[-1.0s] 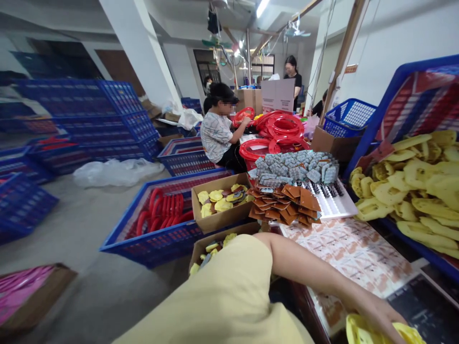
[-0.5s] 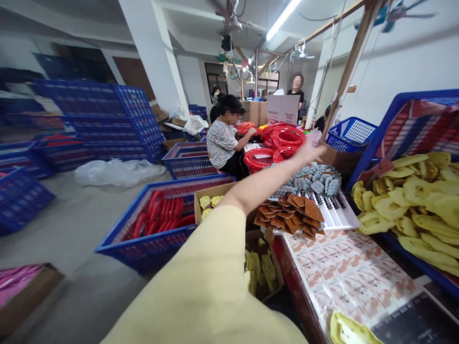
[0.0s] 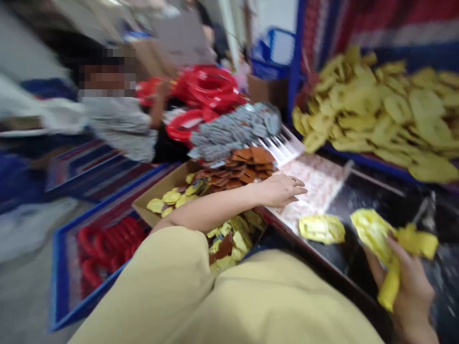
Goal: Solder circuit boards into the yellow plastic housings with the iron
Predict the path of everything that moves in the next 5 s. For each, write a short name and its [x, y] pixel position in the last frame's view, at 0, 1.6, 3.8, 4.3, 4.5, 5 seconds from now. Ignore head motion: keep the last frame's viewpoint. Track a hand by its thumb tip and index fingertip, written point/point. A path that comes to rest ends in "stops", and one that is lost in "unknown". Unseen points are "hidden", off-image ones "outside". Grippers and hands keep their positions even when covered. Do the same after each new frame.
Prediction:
yellow soldering iron: [407, 250] [388, 252] hidden hidden hidden [391, 254]
yellow plastic housing: [373, 232] [358, 241] hidden hidden hidden [360, 249]
yellow plastic housing: hidden hidden [336, 182] [334, 199] stops
left hand: [297, 197]/[307, 191] [317, 148]/[312, 135] [329, 179]/[327, 166] [333, 170]/[330, 167] [338, 158]/[338, 161] [331, 163]/[335, 167]
right hand: [365, 241]/[385, 229] [367, 253]/[366, 244] unknown

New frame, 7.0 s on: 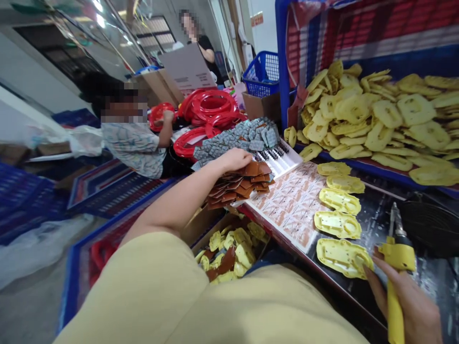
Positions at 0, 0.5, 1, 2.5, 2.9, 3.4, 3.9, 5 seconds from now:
yellow soldering iron: [401, 267] [399, 263] [385, 236] [399, 268] [381, 270] outside outside hidden
green circuit board: hidden [241, 134] [330, 220] [322, 236] [316, 228] [311, 221] [307, 215] [307, 215]

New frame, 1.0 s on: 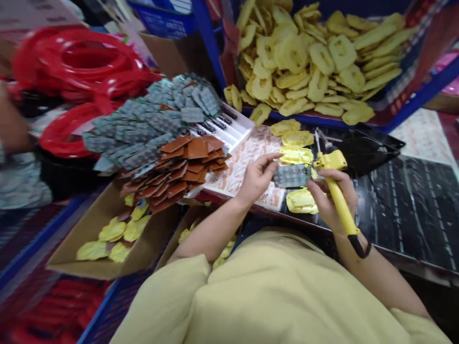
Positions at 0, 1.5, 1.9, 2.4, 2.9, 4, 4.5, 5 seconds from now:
yellow soldering iron: [335, 174] [344, 194] [332, 201] [382, 225] [364, 234] hidden [360, 228] [356, 235]
green circuit board: [292, 176] [289, 193] [282, 188] [275, 183] [271, 180] [271, 180] [271, 180] hidden
left hand: [276, 159]/[281, 156] [323, 164]/[313, 175] [298, 197]/[301, 200] [297, 196]/[299, 200] [298, 196]/[297, 200] [296, 196]/[295, 200] [298, 196]/[296, 201] [299, 201]/[296, 205]
right hand: [307, 184]/[317, 176] [317, 204]/[325, 184] [312, 212]/[315, 202] [372, 243]/[380, 212] [353, 240]/[361, 235] unknown

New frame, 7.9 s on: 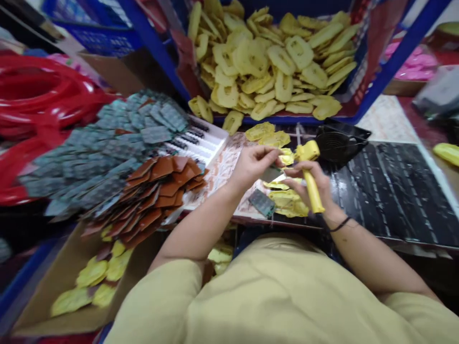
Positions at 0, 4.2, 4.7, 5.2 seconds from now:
yellow soldering iron: [309, 162] hidden [334, 202] [337, 199]
green circuit board: [271, 174] [252, 169] stops
left hand: [292, 148]/[284, 154] [278, 179]/[283, 181] stops

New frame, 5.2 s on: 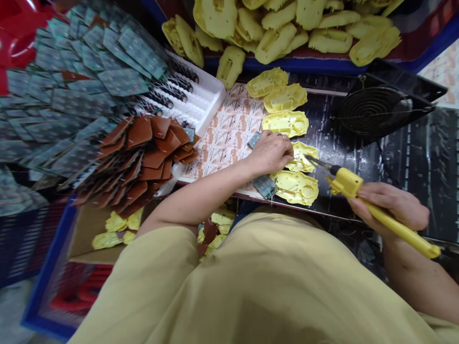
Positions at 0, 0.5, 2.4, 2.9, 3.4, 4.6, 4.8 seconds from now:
yellow soldering iron: [354, 189] [341, 188] hidden [377, 181] [375, 185] [340, 178] [331, 180]
yellow plastic housing: [296, 187] [296, 187] [267, 194] [209, 249] hidden hidden hidden
yellow plastic housing: [301, 157] [301, 157] [257, 157] [206, 218] hidden hidden hidden
yellow plastic housing: [285, 123] [285, 123] [285, 123] [285, 123] [285, 123] [297, 187] [295, 188]
yellow plastic housing: [285, 97] [285, 97] [285, 97] [285, 97] [289, 98] [293, 157] [293, 157]
yellow plastic housing: [267, 82] [267, 82] [267, 82] [267, 82] [267, 82] [267, 82] [292, 131]
yellow plastic housing: [230, 66] [230, 66] [230, 66] [230, 66] [230, 66] [281, 105] [276, 100]
green circuit board: [264, 185] [264, 185] [234, 192] hidden hidden hidden hidden
green circuit board: [255, 140] [255, 139] [235, 184] [176, 235] hidden hidden hidden
left hand: [286, 156]/[288, 159] [286, 156]/[288, 159] [242, 184]/[249, 167] [200, 233]/[196, 216] [297, 104]/[294, 83] [270, 96]/[274, 89] [289, 129]/[290, 111]

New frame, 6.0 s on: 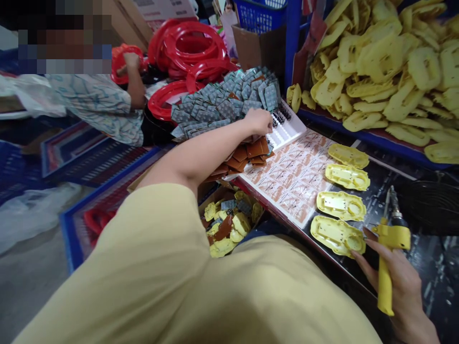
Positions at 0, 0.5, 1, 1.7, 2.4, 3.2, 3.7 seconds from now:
yellow soldering iron: [389, 247] [372, 242] [398, 218] [410, 223] [375, 233] [379, 296] [381, 296]
brown-backed circuit board: hidden [303, 139] [324, 217] [324, 218] [295, 216] hidden hidden
left hand: [267, 132]/[269, 132] [298, 100]/[291, 107] [351, 201]/[348, 201] [356, 220]/[352, 218] [327, 217]/[329, 219] [324, 218]/[323, 223] [324, 218]/[324, 221]
right hand: [352, 247]/[363, 238] [344, 247]/[346, 238] [350, 218]/[371, 211] [360, 223]/[374, 217] [336, 236]/[348, 228] [365, 295]/[375, 305] [365, 297]/[375, 305]

